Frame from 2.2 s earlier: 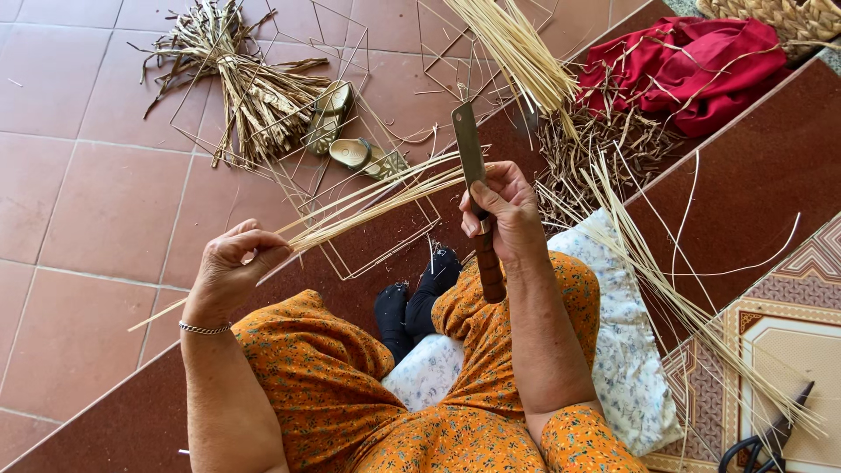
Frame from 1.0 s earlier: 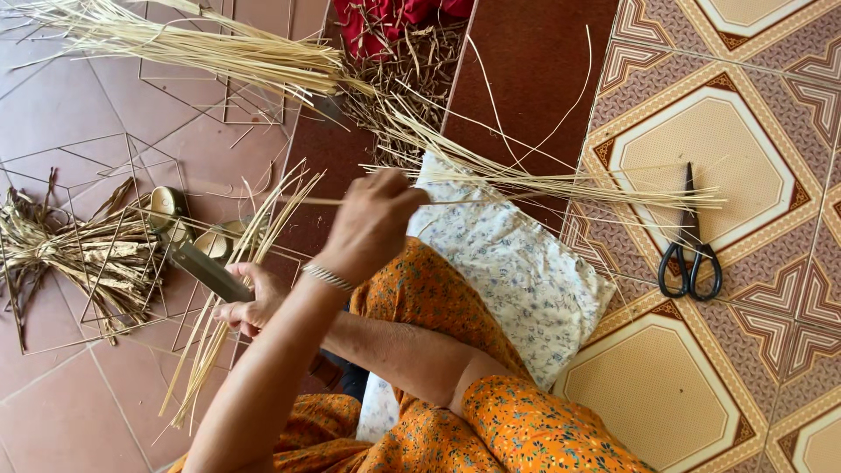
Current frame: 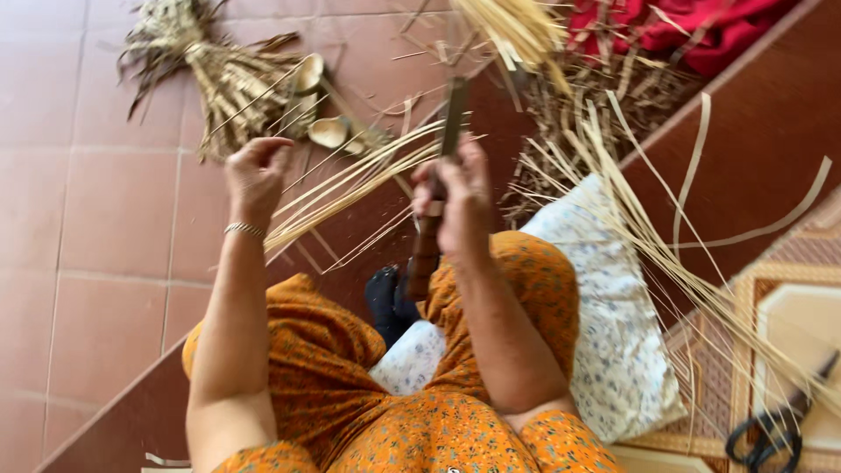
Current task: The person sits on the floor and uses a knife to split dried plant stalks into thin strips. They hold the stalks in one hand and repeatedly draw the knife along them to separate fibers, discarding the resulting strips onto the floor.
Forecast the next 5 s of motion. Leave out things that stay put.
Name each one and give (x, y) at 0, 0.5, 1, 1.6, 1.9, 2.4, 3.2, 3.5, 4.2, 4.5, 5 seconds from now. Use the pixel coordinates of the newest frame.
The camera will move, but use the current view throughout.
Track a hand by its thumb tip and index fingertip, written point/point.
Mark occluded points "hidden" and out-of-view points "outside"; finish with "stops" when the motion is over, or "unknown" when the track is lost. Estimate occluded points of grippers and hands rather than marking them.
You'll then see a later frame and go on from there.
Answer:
knife with wooden handle: (438, 191) (426, 188) (417, 198) (419, 207) (391, 212) (396, 217) (367, 242) (363, 245) (374, 255) (364, 261) (382, 246)
long pale plant strip: hidden (319, 196) (296, 177) (319, 180) (322, 184) (269, 214) (252, 226) (244, 230) (229, 243) (234, 242) (215, 242)
left hand: (288, 148)/(289, 143) (308, 196)/(307, 191) (282, 189)/(282, 187) (264, 217)/(269, 211) (280, 222)/(286, 209) (290, 211)/(290, 208) (303, 211)/(299, 206) (295, 209)/(291, 206) (279, 200)/(269, 200) (302, 207)/(294, 206) (298, 215)/(297, 209)
right hand: (441, 162)/(447, 131) (432, 158)/(432, 136) (414, 164)/(423, 137) (418, 167)/(412, 125) (383, 182)/(377, 148) (387, 186)/(380, 157) (373, 218)/(349, 183) (370, 223)/(345, 186) (382, 197)/(334, 176) (367, 203)/(324, 195) (387, 190)/(338, 181)

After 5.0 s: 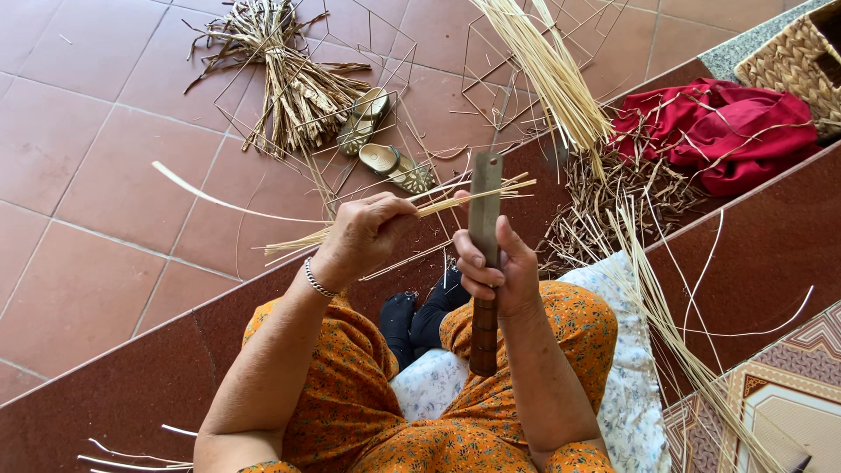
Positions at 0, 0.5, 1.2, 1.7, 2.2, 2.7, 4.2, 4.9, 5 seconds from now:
knife with wooden handle: (484, 263) (455, 278) (465, 275) (485, 265) (492, 264) (461, 276) (447, 300) (522, 241) (515, 253)
long pale plant strip: (335, 219) (387, 216) (445, 214) (486, 200) (539, 195) (576, 180) (401, 94) (369, 198) (369, 190)
left hand: (412, 217)/(414, 211) (424, 220)/(427, 211) (419, 220)/(424, 212) (407, 219)/(413, 212) (401, 222)/(409, 211) (420, 225)/(426, 212) (380, 129)/(379, 126) (371, 199)/(373, 201) (371, 196)/(371, 197)
right hand: (506, 216)/(459, 198) (466, 235)/(435, 216) (480, 224)/(436, 214) (506, 219)/(453, 201) (509, 219)/(467, 201) (471, 232)/(440, 218) (422, 241)/(420, 226) (545, 200)/(528, 184) (533, 202)/(518, 189)

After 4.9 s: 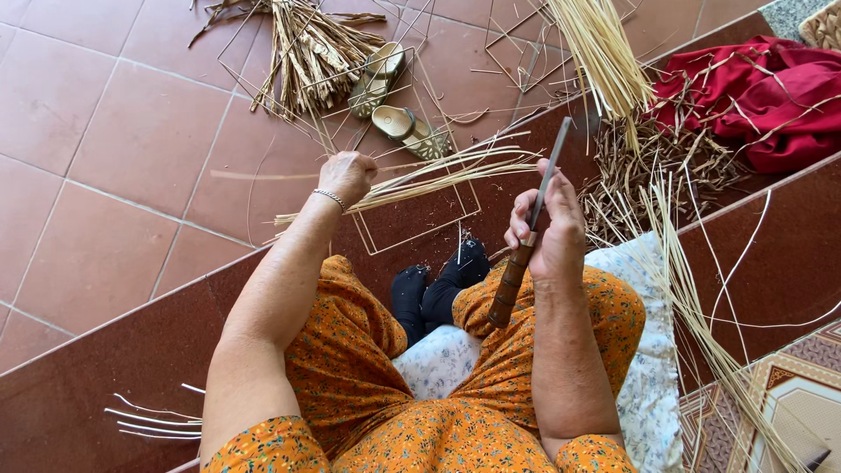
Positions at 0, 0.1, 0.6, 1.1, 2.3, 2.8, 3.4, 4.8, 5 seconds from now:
knife with wooden handle: (531, 226) (523, 239) (478, 245) (503, 222) (469, 250) (490, 241) (504, 238) (476, 248) (507, 237)
long pale plant strip: (372, 169) (371, 161) (395, 153) (546, 122) (590, 144) (573, 170) (498, 174) (427, 196) (420, 188)
left hand: (374, 172)/(376, 173) (374, 168)/(374, 169) (394, 163)/(394, 157) (386, 203)/(390, 199) (431, 210)/(439, 194) (415, 199)/(420, 191) (417, 202)/(418, 196) (420, 201)/(430, 191) (410, 192)/(421, 185)
right hand: (559, 181)/(542, 162) (546, 184)/(530, 167) (467, 211)/(462, 184) (497, 181)/(493, 143) (456, 217)/(453, 195) (482, 201)/(477, 186) (500, 197)/(494, 177) (471, 210)/(464, 184) (505, 191)/(499, 164)

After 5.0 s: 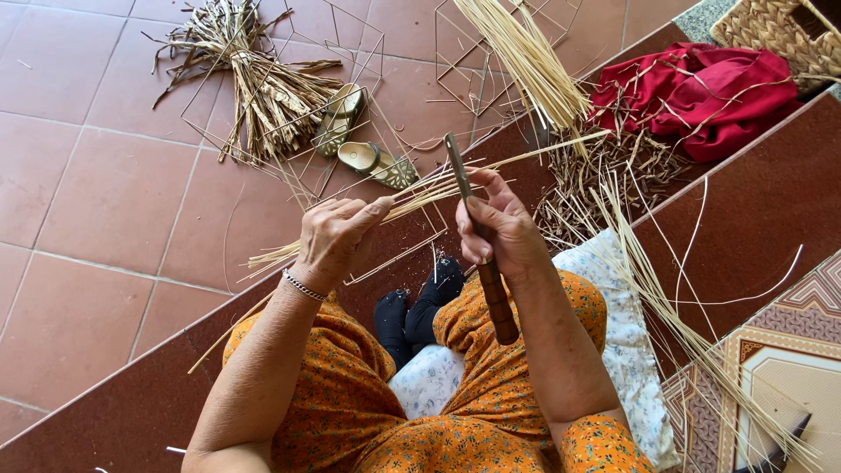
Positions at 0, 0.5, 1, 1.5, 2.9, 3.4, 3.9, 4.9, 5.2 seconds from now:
knife with wooden handle: (480, 239) (483, 235) (451, 252) (490, 230) (493, 224) (452, 258) (444, 263) (444, 262) (469, 246)
long pale plant strip: (394, 204) (383, 206) (386, 213) (353, 220) (297, 218) (221, 172) (190, 104) (564, 116) (501, 154)
left hand: (385, 208)/(395, 201) (376, 206)/(385, 203) (394, 222)/(400, 203) (376, 215)/(378, 208) (343, 201)/(341, 197) (345, 182)/(345, 182) (367, 188)/(362, 176) (403, 222)/(408, 214) (388, 227)/(390, 222)
right hand: (471, 197)/(462, 175) (476, 189)/(463, 163) (437, 218)/(420, 192) (489, 189)/(470, 164) (491, 179)/(491, 144) (427, 235)/(414, 206) (425, 227)/(411, 223) (427, 236)/(410, 207) (459, 214)/(443, 181)

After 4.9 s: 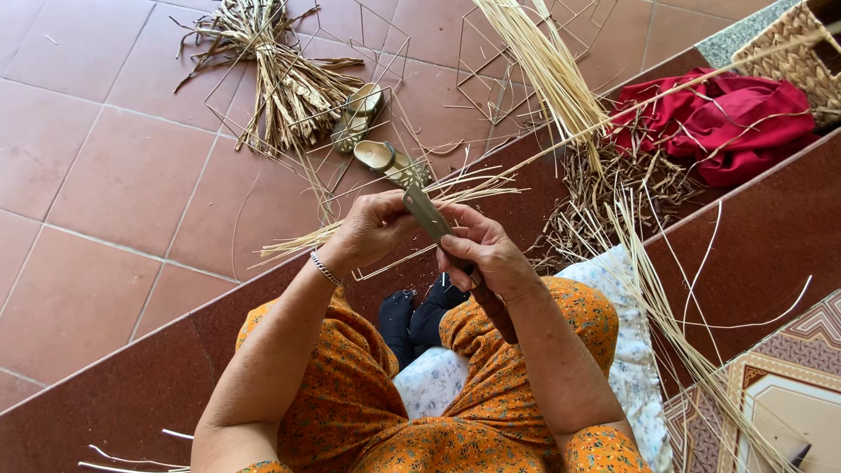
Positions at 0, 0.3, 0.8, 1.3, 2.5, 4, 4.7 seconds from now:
knife with wooden handle: (461, 263) (487, 249) (467, 254) (486, 245) (494, 243) (524, 225) (461, 266)
long pale plant strip: (591, 127) (525, 161) (493, 178) (447, 195) (417, 206) (339, 225) (408, 218)
left hand: (422, 221)/(428, 213) (407, 224)/(409, 220) (421, 222)/(422, 213) (405, 216)/(404, 210) (391, 221)/(394, 216) (364, 221)/(367, 215) (409, 224)/(414, 215)
right hand: (446, 236)/(431, 207) (479, 216)/(465, 184) (457, 223)/(447, 196) (480, 209)/(469, 190) (489, 203)/(486, 185) (529, 185)/(531, 176) (447, 231)/(440, 212)

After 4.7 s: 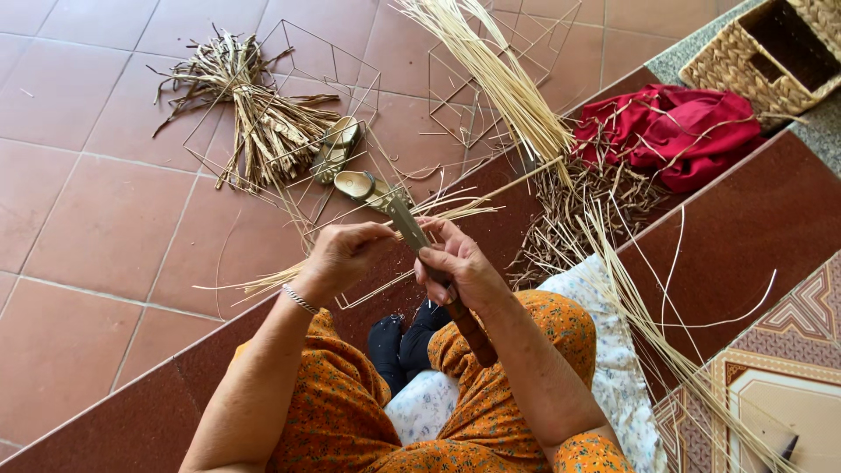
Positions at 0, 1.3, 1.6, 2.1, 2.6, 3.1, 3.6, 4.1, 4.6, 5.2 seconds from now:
knife with wooden handle: (442, 279) (480, 252) (445, 268) (488, 248) (475, 254) (504, 235) (423, 247) (433, 239) (450, 250) (460, 241)
long pale plant strip: (388, 236) (449, 208) (426, 219) (397, 221) (375, 235) (314, 204) (563, 227) (694, 296) hidden hidden
left hand: (389, 242)/(394, 233) (364, 241)/(371, 233) (387, 241)/(393, 233) (346, 238)/(351, 232) (358, 240)/(363, 235) (302, 214)/(303, 206) (544, 222)/(557, 219) (695, 288)/(714, 295) (448, 135)/(446, 145) (334, 231)/(334, 232)
right hand: (426, 246)/(418, 228) (471, 216)/(468, 197) (433, 237)/(429, 221) (485, 210)/(482, 196) (468, 219)/(464, 208) (516, 198)/(518, 181) (420, 213)/(421, 206) (432, 226)/(430, 211) (454, 213)/(455, 192) (460, 208)/(462, 190)

